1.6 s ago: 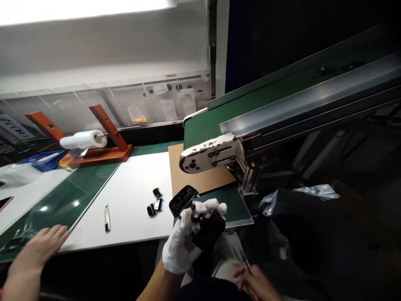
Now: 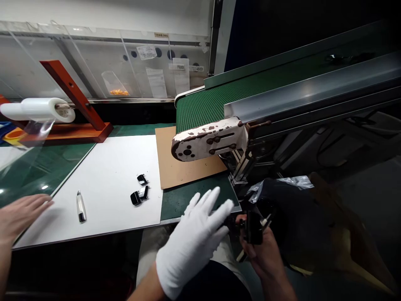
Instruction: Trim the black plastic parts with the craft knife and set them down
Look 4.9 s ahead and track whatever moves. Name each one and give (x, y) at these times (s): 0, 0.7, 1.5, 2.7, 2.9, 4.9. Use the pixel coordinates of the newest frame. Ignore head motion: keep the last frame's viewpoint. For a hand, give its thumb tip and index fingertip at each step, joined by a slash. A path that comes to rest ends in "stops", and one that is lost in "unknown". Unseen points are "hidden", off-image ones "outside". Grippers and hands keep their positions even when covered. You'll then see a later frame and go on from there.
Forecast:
craft knife: (262, 226) (259, 250) (262, 251) (259, 234) (260, 238) (235, 252)
glossy black plastic part: (231, 226) (242, 224) (246, 221) (222, 229) (221, 231) (209, 254)
glossy black plastic part: (254, 227) (274, 221) (282, 221) (254, 226) (252, 230) (215, 254)
black plastic sprue: (241, 224) (260, 223) (266, 219) (237, 228) (236, 231) hidden
left hand: (219, 224)/(229, 204) (200, 219)/(194, 178) (202, 209)/(204, 205) (236, 250)/(234, 221) (232, 249)/(229, 224) (212, 264)/(205, 253)
right hand: (241, 223)/(239, 221) (258, 232)/(260, 223) (268, 224)/(266, 221) (244, 226)/(237, 223) (242, 231)/(234, 229) (216, 262)/(224, 266)

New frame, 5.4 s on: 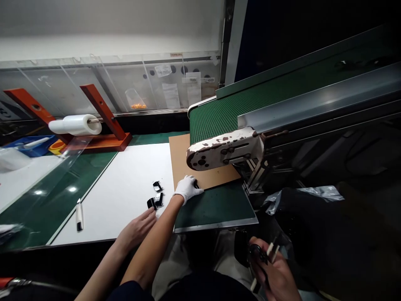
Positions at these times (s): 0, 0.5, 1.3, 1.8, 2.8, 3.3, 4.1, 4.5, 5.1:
craft knife: (268, 253) (251, 239) (252, 250) (253, 260) outside (239, 235) (282, 245) (260, 263) (238, 246)
glossy black plastic part: (242, 247) (229, 242) (223, 245) (221, 256) (232, 286) (229, 244) (223, 247) (225, 253) (230, 262)
black plastic sprue: (257, 253) (242, 241) (236, 241) (231, 250) hidden hidden hidden hidden hidden
right hand: (255, 246)/(251, 257) (238, 237)/(237, 247) (241, 231)/(233, 233) (228, 245)/(228, 251) (220, 249)/(219, 264) (230, 238)/(232, 245) (274, 234)/(261, 230) (242, 300)/(249, 269) outside/(230, 250)

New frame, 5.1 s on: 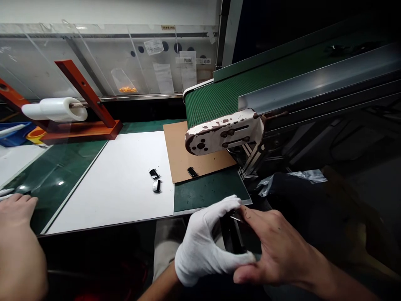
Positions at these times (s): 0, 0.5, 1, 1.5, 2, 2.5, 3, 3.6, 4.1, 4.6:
craft knife: (238, 220) (237, 218) (239, 220) (238, 222) (240, 229) (264, 237) (287, 242) (245, 259) (256, 234) (260, 224)
glossy black plastic part: (232, 233) (232, 233) (235, 234) (232, 232) (231, 230) (226, 232) (218, 226) (211, 218) (220, 224) (225, 212)
left hand: (256, 259)/(240, 202) (250, 254)/(240, 207) (251, 253)/(241, 209) (249, 250)/(240, 209) (249, 243)/(239, 210) (250, 269)/(240, 209) (235, 274)/(235, 212) (233, 236)/(223, 199) (231, 235)/(227, 195) (233, 240)/(204, 185)
right hand: (235, 282)/(230, 225) (236, 275)/(230, 220) (240, 274)/(234, 226) (237, 269)/(234, 224) (235, 259)/(240, 240) (273, 221)/(250, 224) (292, 212)/(284, 219) (238, 245)/(235, 258) (230, 232)/(228, 232) (240, 220)/(235, 225)

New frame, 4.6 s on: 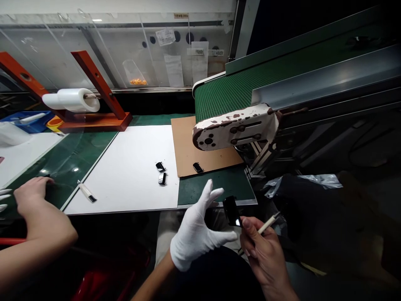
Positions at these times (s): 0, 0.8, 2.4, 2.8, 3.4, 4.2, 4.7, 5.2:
craft knife: (266, 226) (236, 223) (253, 224) (248, 219) (247, 218) (245, 220) (242, 224) (243, 235)
glossy black plastic part: (198, 168) (198, 168) hidden (237, 228) (238, 225) (232, 217) (225, 214) (219, 213)
glossy black plastic part: (231, 211) (188, 214) (149, 187) (149, 187) hidden hidden hidden hidden
left hand: (236, 239)/(209, 181) (205, 223)/(191, 185) unknown
right hand: (245, 219)/(238, 224) (221, 221)/(219, 216) (229, 251)/(247, 228) (232, 268)/(247, 231) (237, 258)/(244, 223) (234, 245)/(241, 218) (228, 238)/(241, 228) (251, 224)/(232, 218)

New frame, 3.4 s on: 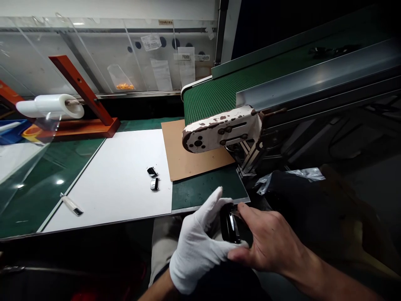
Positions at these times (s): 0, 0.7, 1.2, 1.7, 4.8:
craft knife: (238, 216) (236, 219) (234, 223) (236, 233) hidden
glossy black plastic part: (229, 224) (224, 217) (217, 214) (208, 212) hidden
left hand: (249, 252)/(221, 189) (237, 240)/(215, 190) (232, 232)/(213, 190) (222, 246)/(202, 184) (326, 2)/(324, 6)
right hand: (228, 257)/(236, 222) (225, 244)/(234, 217) (221, 237)/(234, 227) (243, 222)/(225, 218) unknown

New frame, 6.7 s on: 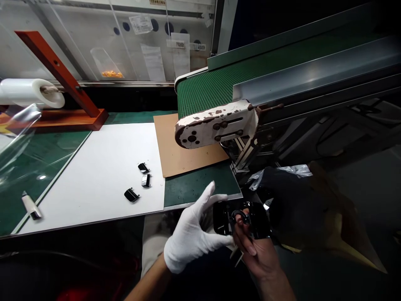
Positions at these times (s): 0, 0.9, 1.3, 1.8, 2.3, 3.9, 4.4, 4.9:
craft knife: (238, 253) (242, 257) (240, 260) (242, 253) (258, 224) hidden (236, 244) (258, 235)
glossy black plastic part: (221, 217) (220, 223) (219, 225) (218, 224) (214, 225) (211, 242) (205, 247) (170, 168)
glossy black plastic part: (259, 220) (260, 227) (259, 226) (255, 224) (252, 226) (239, 237) (215, 242) (230, 236)
black plastic sprue: (240, 217) (238, 223) (238, 223) (236, 223) (233, 223) (223, 237) (234, 235) (246, 233)
left hand: (237, 245)/(212, 182) (232, 254)/(215, 188) (233, 253)/(212, 186) (231, 254)/(213, 187) (230, 252)/(219, 186) (221, 256)/(213, 210) (210, 257)/(213, 235) (177, 167)/(176, 161)
right hand: (244, 219)/(242, 217) (241, 230)/(242, 222) (243, 224)/(240, 220) (243, 225)/(240, 224) (241, 224)/(235, 221) (223, 232)/(221, 234) (218, 250)/(225, 257) (243, 229)/(240, 245)

